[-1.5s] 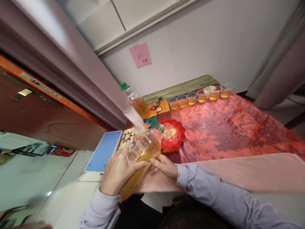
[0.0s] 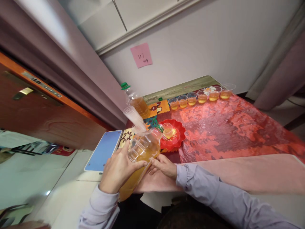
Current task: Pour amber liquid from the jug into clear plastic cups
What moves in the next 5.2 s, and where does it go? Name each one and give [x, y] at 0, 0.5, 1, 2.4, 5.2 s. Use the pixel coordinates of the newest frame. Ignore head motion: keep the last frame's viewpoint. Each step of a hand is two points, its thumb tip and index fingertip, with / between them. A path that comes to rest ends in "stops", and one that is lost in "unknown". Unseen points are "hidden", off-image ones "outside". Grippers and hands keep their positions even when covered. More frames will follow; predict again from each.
open plastic jug with green handle: [141, 158] [141, 158] [141, 158] [133, 163] [126, 168]
clear plastic cup: [167, 130] [167, 130] [167, 130] [163, 135] [235, 97]
left hand: [144, 160]/[133, 141] [144, 160]/[133, 142] [144, 160]/[133, 142] [134, 174]/[115, 163] [130, 177]/[111, 169]
right hand: [149, 160]/[143, 161] [149, 160]/[143, 160] [149, 160]/[144, 160] [165, 135]/[167, 134] [228, 100]/[242, 94]

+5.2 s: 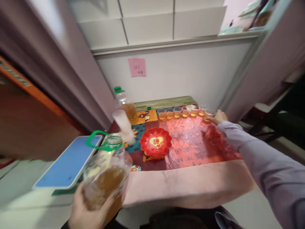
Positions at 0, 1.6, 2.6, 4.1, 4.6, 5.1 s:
open plastic jug with green handle: [107, 178] [110, 182] [108, 180] [118, 168] [126, 166] [128, 161]
left hand: [111, 189]/[86, 181] [111, 198]/[85, 186] [111, 195]/[84, 186] [120, 180]/[100, 169] [126, 173]/[113, 154] [129, 168]/[116, 149]
right hand: [205, 117]/[213, 114] [128, 141]/[128, 143] [156, 139]/[155, 142] [138, 170]/[141, 151] [136, 166]/[135, 159] [138, 161]/[137, 160]

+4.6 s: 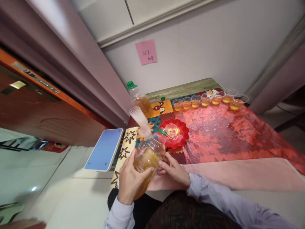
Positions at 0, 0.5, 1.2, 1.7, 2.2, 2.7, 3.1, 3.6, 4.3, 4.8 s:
open plastic jug with green handle: [149, 160] [150, 155] [149, 154] stops
left hand: [149, 166]/[135, 149] [151, 161]/[138, 144] [149, 159]/[138, 140] [148, 157]/[137, 140] stops
right hand: [158, 162]/[155, 153] [159, 156]/[157, 153] [157, 154]/[155, 152] [158, 152]/[154, 152] stops

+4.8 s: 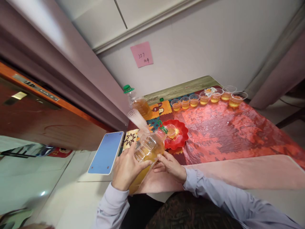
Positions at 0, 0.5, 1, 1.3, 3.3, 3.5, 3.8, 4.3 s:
open plastic jug with green handle: [147, 155] [142, 158] [135, 168] [136, 169] hidden [135, 169] stops
clear plastic cup: [171, 132] [171, 132] [169, 133] [172, 132] [212, 97] [222, 102] stops
left hand: [148, 160]/[137, 141] [145, 170]/[126, 156] [140, 181]/[117, 170] [141, 181]/[117, 171] unknown
right hand: [156, 154]/[154, 154] [151, 167]/[150, 153] [167, 137]/[169, 126] [169, 136]/[172, 124] [203, 100]/[209, 94] [162, 123]/[162, 123] unknown

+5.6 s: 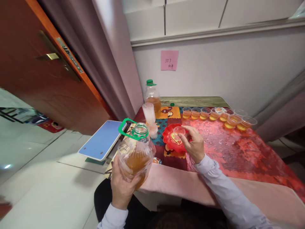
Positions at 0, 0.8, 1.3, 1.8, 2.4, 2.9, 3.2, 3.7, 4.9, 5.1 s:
open plastic jug with green handle: [136, 156] [146, 151] [150, 149] [150, 149] [152, 146] [152, 145] stops
left hand: [138, 170]/[117, 154] [148, 162]/[130, 143] [151, 157]/[138, 137] [151, 155]/[140, 134] [153, 153]/[144, 132] [154, 151]/[146, 131] [154, 150]/[146, 131] [154, 150]/[148, 130] [156, 148]/[147, 130] [157, 148]/[148, 130]
right hand: [177, 135]/[178, 129] [152, 166]/[149, 148] [156, 158]/[146, 156] [155, 157]/[145, 161] [158, 153]/[145, 158] [159, 152]/[145, 156] stops

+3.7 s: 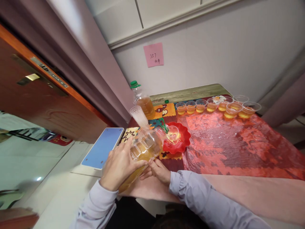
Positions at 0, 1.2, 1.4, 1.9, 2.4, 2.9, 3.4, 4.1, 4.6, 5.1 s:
left hand: [144, 159]/[136, 137] [145, 156]/[135, 137] [145, 157]/[136, 137] [146, 156]/[136, 137] [146, 156]/[136, 138] [146, 157]/[136, 138] [146, 157]/[135, 137] [145, 157]/[135, 137] [146, 157]/[136, 136] [143, 164]/[124, 144]
right hand: [148, 160]/[138, 165] [149, 159]/[137, 164] [149, 159]/[138, 164] [149, 158]/[138, 164] [149, 159]/[138, 164] [149, 158]/[138, 165] [149, 158]/[139, 166] [149, 158]/[139, 165] [149, 158]/[139, 166] [144, 166]/[143, 158]

